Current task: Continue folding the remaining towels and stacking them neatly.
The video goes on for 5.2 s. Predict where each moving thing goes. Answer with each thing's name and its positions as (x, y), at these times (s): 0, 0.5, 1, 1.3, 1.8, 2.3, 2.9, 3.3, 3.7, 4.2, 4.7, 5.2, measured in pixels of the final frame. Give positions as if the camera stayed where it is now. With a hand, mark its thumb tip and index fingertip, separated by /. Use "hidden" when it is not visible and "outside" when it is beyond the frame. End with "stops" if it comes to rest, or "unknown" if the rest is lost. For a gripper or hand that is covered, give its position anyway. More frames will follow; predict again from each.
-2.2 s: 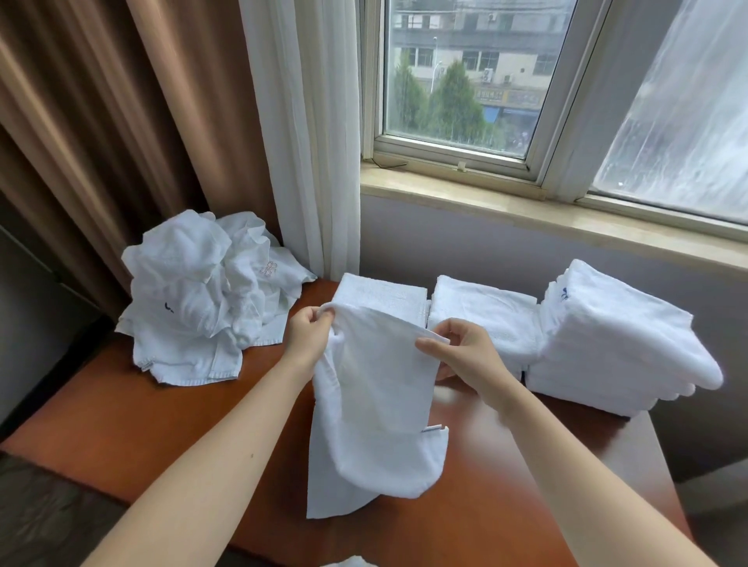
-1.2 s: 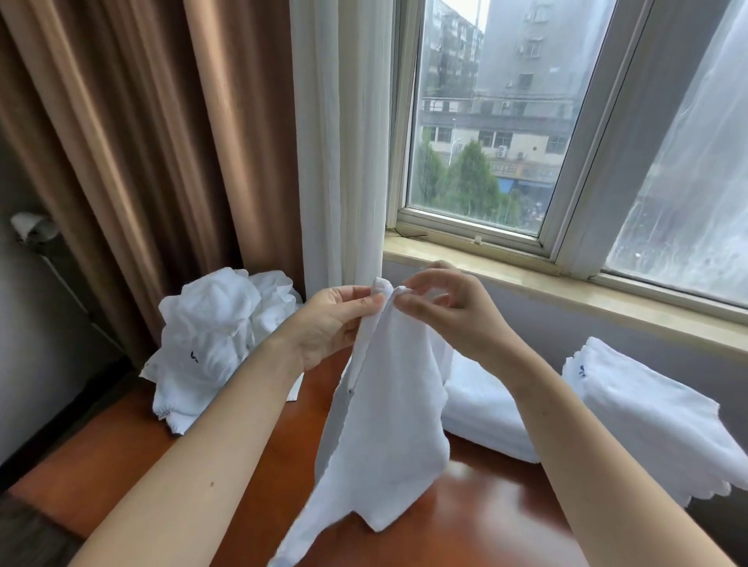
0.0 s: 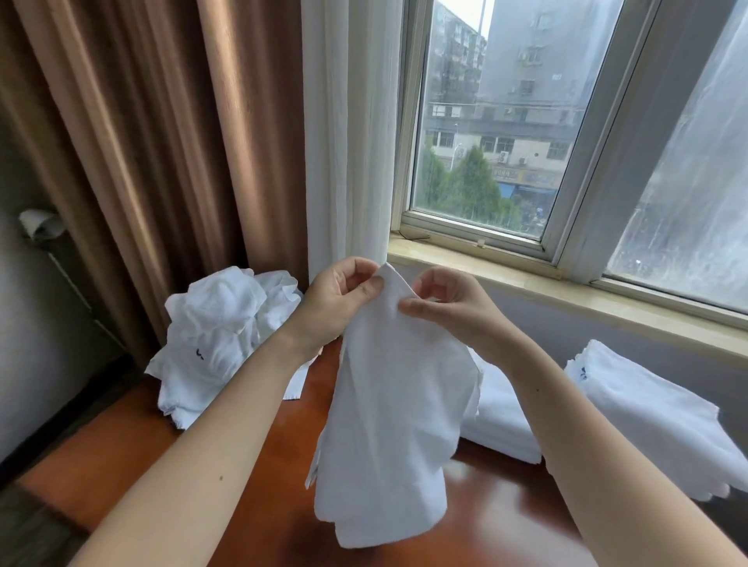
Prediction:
white hand towel: (392, 403) (398, 423) (383, 422) (376, 425) (403, 451) (389, 438) (385, 425) (367, 416) (345, 389) (360, 359) (410, 375) (428, 344)
left hand: (384, 277)/(387, 275) (383, 292)/(389, 293) (317, 288)/(318, 293) (308, 295)/(309, 301) (415, 385)/(408, 386) (380, 363)/(390, 365) (327, 307)/(328, 293) (273, 291)/(273, 281) (242, 270)/(242, 253) (246, 248)/(240, 231) (310, 258)/(307, 253) (314, 241)/(319, 234)
right hand: (398, 305)/(413, 300) (398, 340)/(410, 339) (448, 398)/(465, 388) (450, 398)/(461, 385) (428, 379)/(416, 366) (446, 361)/(442, 359) (429, 338)/(449, 361) (439, 377)/(468, 383) (453, 335)/(470, 346) (482, 288)/(484, 298) (546, 286)/(551, 288) (591, 286)/(589, 302)

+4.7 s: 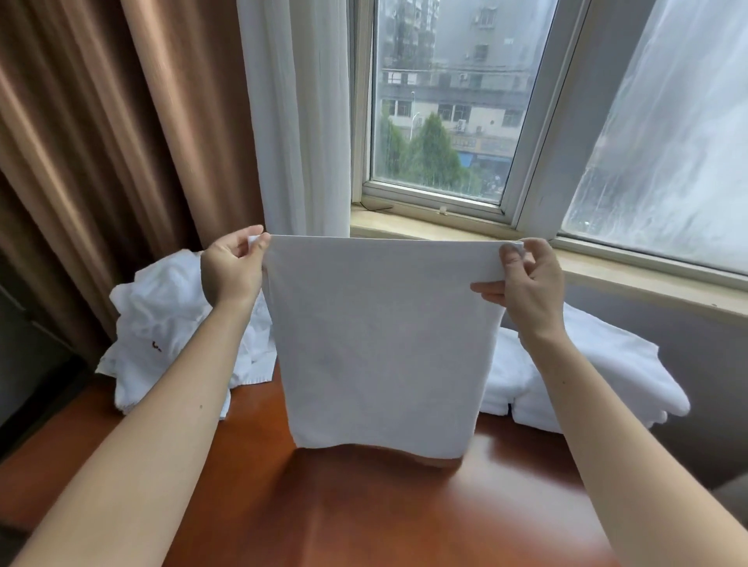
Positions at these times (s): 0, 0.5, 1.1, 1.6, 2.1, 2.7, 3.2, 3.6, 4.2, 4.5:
white hand towel: (380, 345) (395, 312) (365, 449) (360, 490) (365, 484) (370, 488) (364, 489) (365, 490) (362, 491) (367, 502)
left hand: (265, 233)/(261, 228) (266, 213)/(272, 206) (241, 362)/(244, 356) (261, 407)/(267, 404) (287, 398)/(291, 399) (294, 405)/(296, 408) (298, 432)/(275, 416) (279, 482)/(249, 465) (254, 508)/(257, 484) (255, 513)/(267, 498)
right hand: (507, 244)/(511, 246) (548, 240)/(547, 256) (469, 391)/(469, 405) (459, 446)/(461, 463) (457, 442)/(459, 456) (455, 445)/(459, 454) (449, 468)/(465, 457) (443, 509)/(467, 481) (456, 535)/(450, 495) (454, 560)/(437, 536)

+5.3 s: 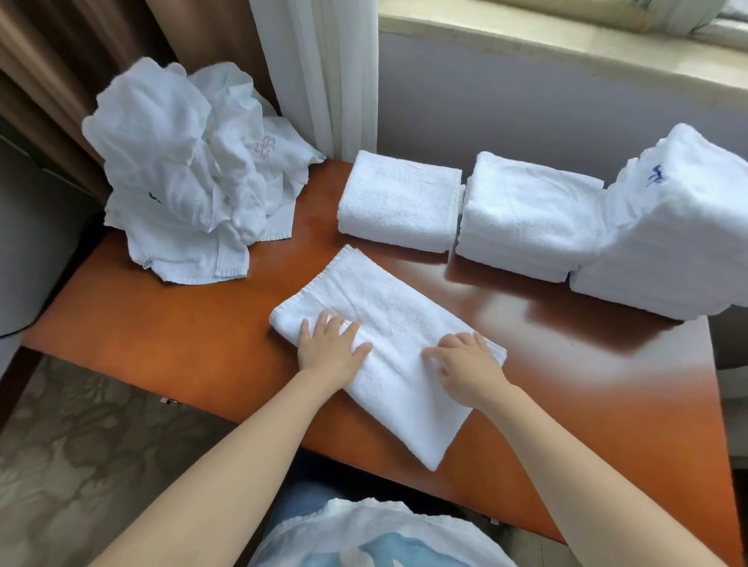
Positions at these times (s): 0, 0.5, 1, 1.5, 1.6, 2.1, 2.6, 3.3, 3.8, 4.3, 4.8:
white hand towel: (388, 348) (368, 351) (367, 354) (367, 354) (367, 353) (369, 348) (365, 318) (367, 288) (367, 293) (365, 292) (364, 280)
left hand: (367, 338)/(354, 316) (366, 367)/(356, 305) (348, 419)/(365, 402) (354, 447)/(365, 405) (357, 444)/(365, 405) (332, 415)/(332, 412) (336, 316)/(327, 316) (321, 250)/(321, 252) (315, 258)/(305, 274) (314, 281)/(301, 304) (311, 274)/(308, 292)
right hand: (445, 364)/(427, 362) (407, 387)/(381, 385) (413, 456)/(401, 434) (418, 440)/(401, 425) (413, 438)/(404, 430) (403, 384)/(403, 384) (410, 303)/(402, 299) (406, 250)/(414, 257) (408, 252)/(412, 263) (413, 280)/(422, 288) (415, 277)/(417, 286)

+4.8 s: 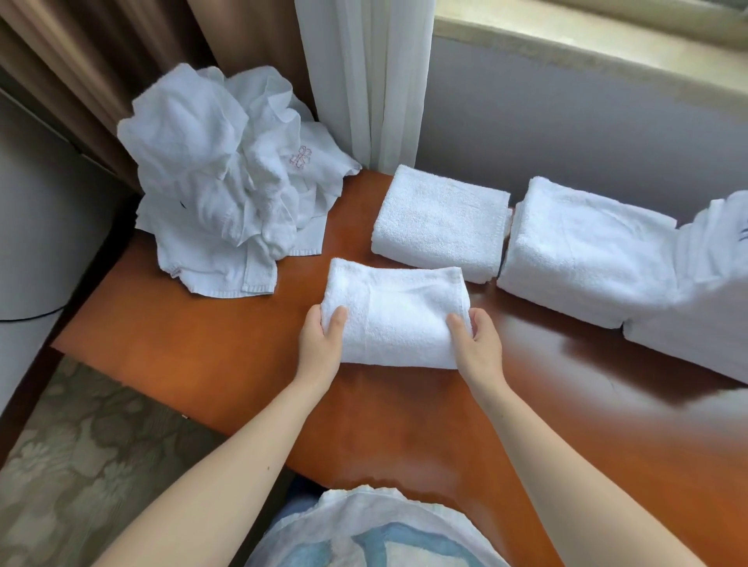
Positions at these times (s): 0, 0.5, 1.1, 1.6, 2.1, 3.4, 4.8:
white hand towel: (397, 316) (393, 341) (382, 345) (381, 349) (380, 352) (506, 261) (563, 241)
left hand: (343, 307)/(338, 325) (339, 335)/(333, 340) (327, 349)/(323, 356) (347, 356)/(354, 329) (366, 370)/(347, 329) (468, 283)/(485, 215) (555, 234)/(552, 186)
right hand: (453, 316)/(454, 325) (452, 339)/(454, 350) (439, 339)/(447, 334) (407, 351)/(417, 307) (403, 374)/(401, 330) (592, 315)/(594, 241) (639, 273)/(662, 222)

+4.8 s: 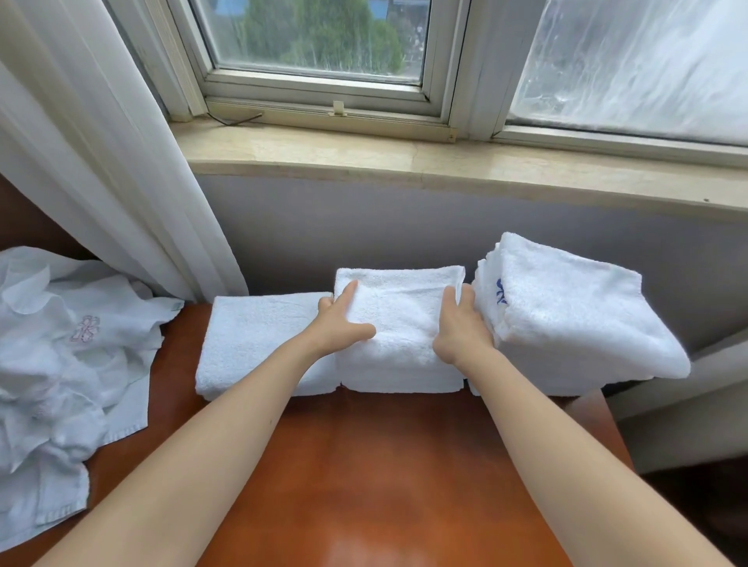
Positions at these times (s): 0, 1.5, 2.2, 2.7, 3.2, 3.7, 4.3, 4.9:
white hand towel: (400, 313) (413, 291) stops
white towel with red flower emblem: (18, 327) (18, 327) (18, 327) (63, 316) (91, 357) (186, 468) (268, 501) (285, 486)
left hand: (367, 332)/(358, 282) (185, 494)/(152, 434) outside outside outside outside/(3, 490) (126, 556)/(136, 529) (117, 535)/(107, 536)
right hand: (453, 338)/(453, 286) (262, 461)/(236, 417) (5, 459)/outside outside outside (36, 490)/(6, 507) (247, 500)/(238, 493) (231, 520)/(241, 522)

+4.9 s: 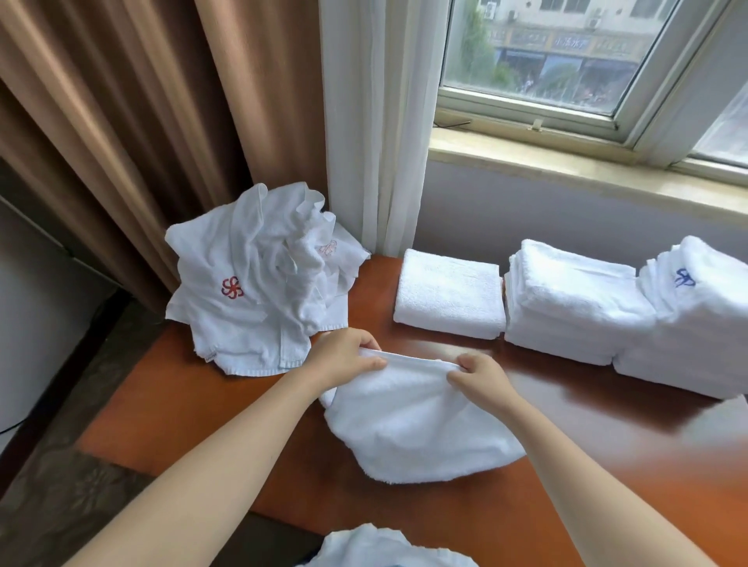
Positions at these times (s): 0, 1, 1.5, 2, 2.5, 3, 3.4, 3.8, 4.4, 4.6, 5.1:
white towel with red flower emblem: (415, 415) (445, 421) (452, 398) (499, 420) (498, 417) (488, 421) (462, 404) (461, 407) (525, 414) (519, 400) (542, 392)
left hand: (386, 361)/(380, 359) (491, 324)/(476, 329) (447, 292)/(432, 287) (513, 321)/(505, 326) (501, 325)/(509, 302) (500, 316)/(497, 318) (414, 299)/(405, 302) (401, 311)/(391, 309) (488, 266)/(484, 260) (511, 246)/(509, 245) (581, 231)/(569, 228)
right hand: (454, 377)/(471, 374) (501, 334)/(496, 337) (529, 336)/(523, 348) (536, 331)/(541, 341) (549, 338)/(549, 346) (543, 355)/(544, 357) (545, 375)/(546, 378) (558, 346)/(562, 358) (584, 285)/(580, 291) (569, 295)/(563, 287) (569, 245)/(583, 250)

